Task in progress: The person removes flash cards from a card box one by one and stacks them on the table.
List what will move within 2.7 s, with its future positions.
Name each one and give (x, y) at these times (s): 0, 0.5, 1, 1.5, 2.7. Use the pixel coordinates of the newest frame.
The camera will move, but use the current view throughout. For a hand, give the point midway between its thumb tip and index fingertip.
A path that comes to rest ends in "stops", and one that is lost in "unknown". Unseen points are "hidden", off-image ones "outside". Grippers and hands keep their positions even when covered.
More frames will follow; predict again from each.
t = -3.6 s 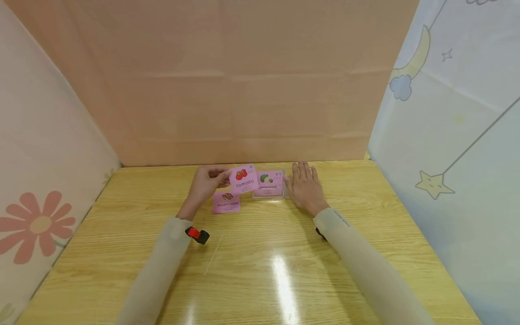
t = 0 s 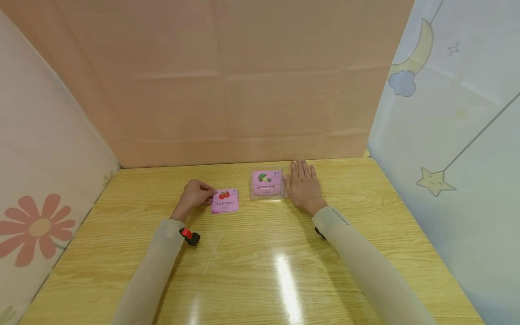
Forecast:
left hand: (217, 193) (215, 193) (214, 191) (218, 184) (244, 169)

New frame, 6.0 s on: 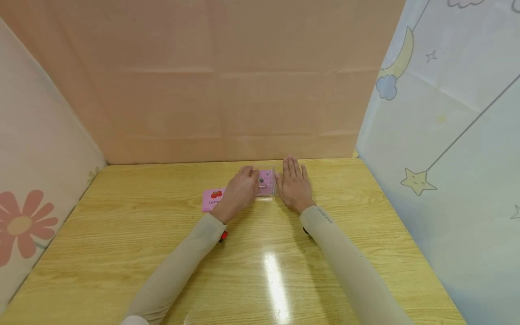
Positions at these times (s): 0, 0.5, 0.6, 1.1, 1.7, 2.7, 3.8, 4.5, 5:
pink broccoli flash card: (262, 181) (259, 182) (258, 182) (258, 182) (259, 182) (251, 170) (236, 173) (221, 184) (217, 190)
left hand: (261, 177) (257, 176) (256, 174) (253, 175) (253, 175) (242, 165) (223, 167) (208, 176) (205, 182)

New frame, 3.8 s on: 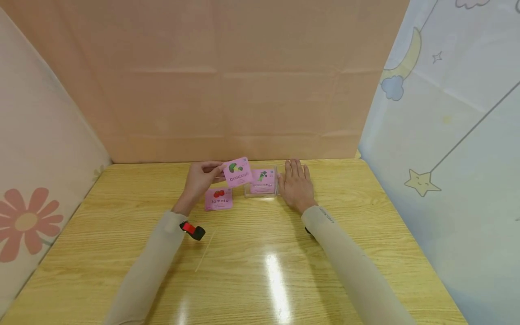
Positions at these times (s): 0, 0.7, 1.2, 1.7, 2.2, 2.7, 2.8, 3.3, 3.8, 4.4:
pink broccoli flash card: (238, 172) (224, 183) (220, 190) (219, 193) (219, 196) (218, 197) stops
left hand: (226, 167) (211, 175) (208, 181) (206, 184) (206, 186) stops

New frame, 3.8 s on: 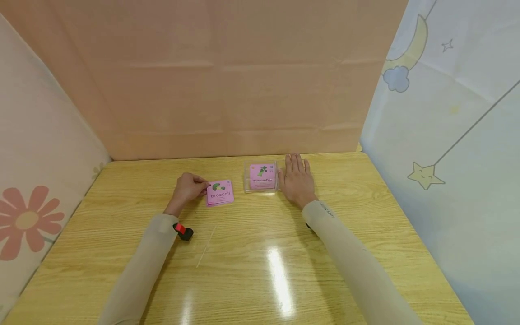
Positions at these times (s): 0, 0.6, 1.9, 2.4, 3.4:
left hand: (209, 185) (208, 186) (214, 179) (226, 176) (253, 170)

